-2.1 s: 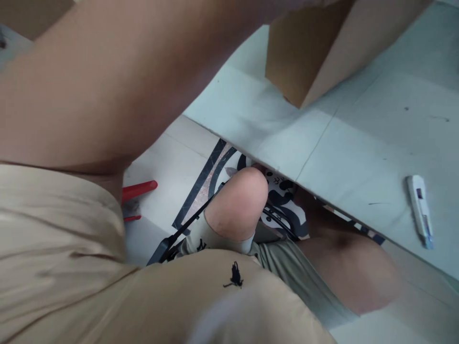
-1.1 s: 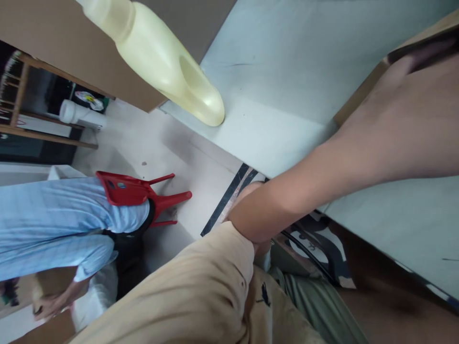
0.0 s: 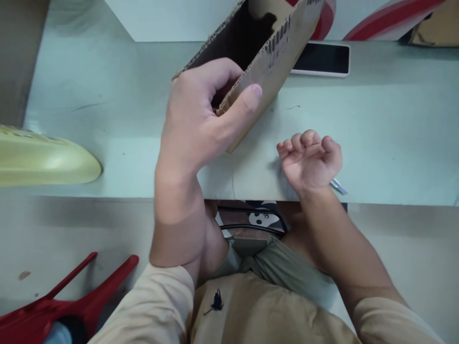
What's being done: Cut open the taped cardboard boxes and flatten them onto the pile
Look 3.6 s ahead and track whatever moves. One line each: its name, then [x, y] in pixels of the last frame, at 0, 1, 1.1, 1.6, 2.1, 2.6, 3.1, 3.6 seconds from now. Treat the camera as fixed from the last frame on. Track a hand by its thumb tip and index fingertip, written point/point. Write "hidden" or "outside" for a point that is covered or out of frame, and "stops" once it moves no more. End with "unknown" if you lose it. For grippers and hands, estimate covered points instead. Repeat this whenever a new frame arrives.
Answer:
small brown cardboard box: [258, 62] [278, 57] [290, 71] [291, 84] [259, 79] [239, 67] [256, 71] [302, 85]
left hand: [260, 88]/[239, 109] [235, 53]/[228, 73] [248, 69]/[245, 81] [257, 119]/[273, 101] [250, 120]/[244, 98] [207, 90]/[197, 80] [208, 77]/[208, 91] [251, 136]/[242, 138]
right hand: [328, 134]/[309, 150] [344, 124]/[310, 152] [343, 117]/[310, 146] [298, 134]/[287, 119] [288, 134]/[277, 122] [264, 142]/[257, 129] [277, 144]/[271, 113] [314, 158]/[301, 145]

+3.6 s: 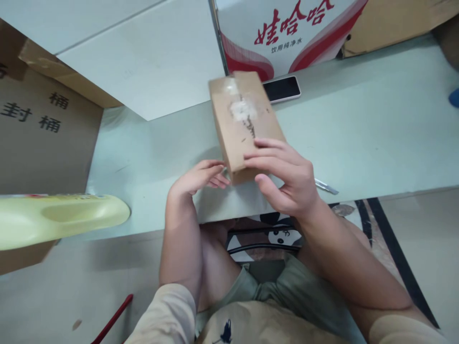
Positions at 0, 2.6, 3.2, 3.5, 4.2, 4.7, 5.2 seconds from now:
small brown cardboard box: [245, 124] [263, 152] stops
white utility knife: [322, 185] [345, 182] [307, 189] [287, 187] [279, 191] [273, 186] [287, 185]
left hand: [228, 163]/[226, 166] [248, 168]/[259, 154] stops
right hand: [253, 176]/[240, 170] [277, 180]/[275, 177] [269, 177]/[263, 187] [263, 181]/[260, 186] [248, 184]/[260, 188] [245, 182]/[257, 183] [254, 178]/[268, 184]

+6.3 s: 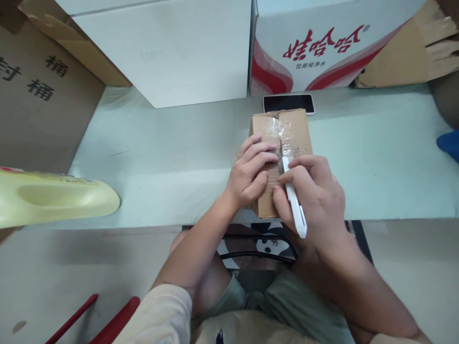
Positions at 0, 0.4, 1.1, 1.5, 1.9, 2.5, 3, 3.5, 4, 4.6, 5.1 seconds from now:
small brown cardboard box: [282, 161] [282, 161] [282, 161] [283, 161] [283, 160] [289, 155] [287, 153] [286, 153] [287, 153] [288, 152] [287, 147]
white utility knife: [293, 198] [298, 199] [295, 200] [303, 212] [316, 223] [335, 213] [338, 206] [305, 192] [300, 187] [310, 197] [339, 195]
left hand: [268, 174]/[277, 165] [269, 175]/[277, 164] [270, 174]/[276, 164] [269, 174]/[277, 163] [269, 174]/[278, 162] [280, 188]/[287, 168] [289, 192]/[286, 150] [281, 185]/[289, 153] [280, 184]/[291, 156] [285, 191]/[291, 156] [288, 201]/[272, 144]
right hand: [277, 185]/[283, 186] [281, 183]/[279, 178] [281, 185]/[282, 191] [291, 194]/[291, 204] [296, 199]/[294, 207] [306, 189]/[301, 189] [312, 190]/[305, 187] [291, 177]/[284, 172] [287, 173]/[280, 167] [295, 179]/[287, 180] [312, 181]/[307, 178]

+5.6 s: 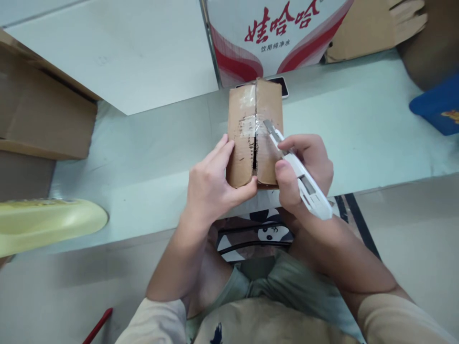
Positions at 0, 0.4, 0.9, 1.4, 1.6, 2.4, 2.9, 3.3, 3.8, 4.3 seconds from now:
small brown cardboard box: [255, 134] [264, 135] [265, 135] [265, 137] [265, 135] [230, 123] [222, 128] [243, 123] [250, 116] [256, 118]
white utility knife: [299, 174] [305, 160] [303, 162] [305, 170] [313, 170] [281, 147] [265, 139] stops
left hand: [253, 178]/[240, 143] [257, 182]/[245, 145] [259, 182]/[245, 145] [256, 182]/[245, 145] [247, 177]/[244, 144] [183, 151]/[183, 143] [187, 143]/[196, 141] unknown
right hand: [277, 162]/[277, 154] [283, 144]/[284, 140] [282, 146]/[282, 144] [282, 157]/[281, 156] [290, 154]/[288, 151] [283, 155]/[278, 141] [265, 166]/[257, 158] [263, 163]/[268, 154] [272, 148]/[296, 131] [312, 129]/[305, 147]

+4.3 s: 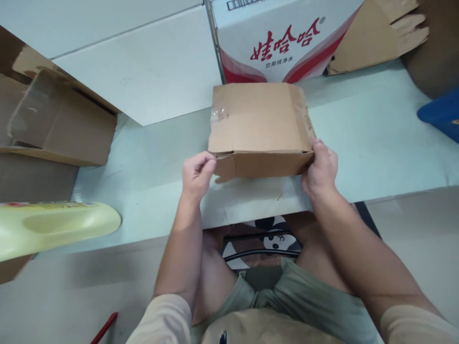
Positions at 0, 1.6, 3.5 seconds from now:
small brown cardboard box: [261, 129] [225, 114] [379, 32]
right hand: [316, 139]/[309, 155] [294, 156]/[285, 153] [348, 49]/[339, 62]

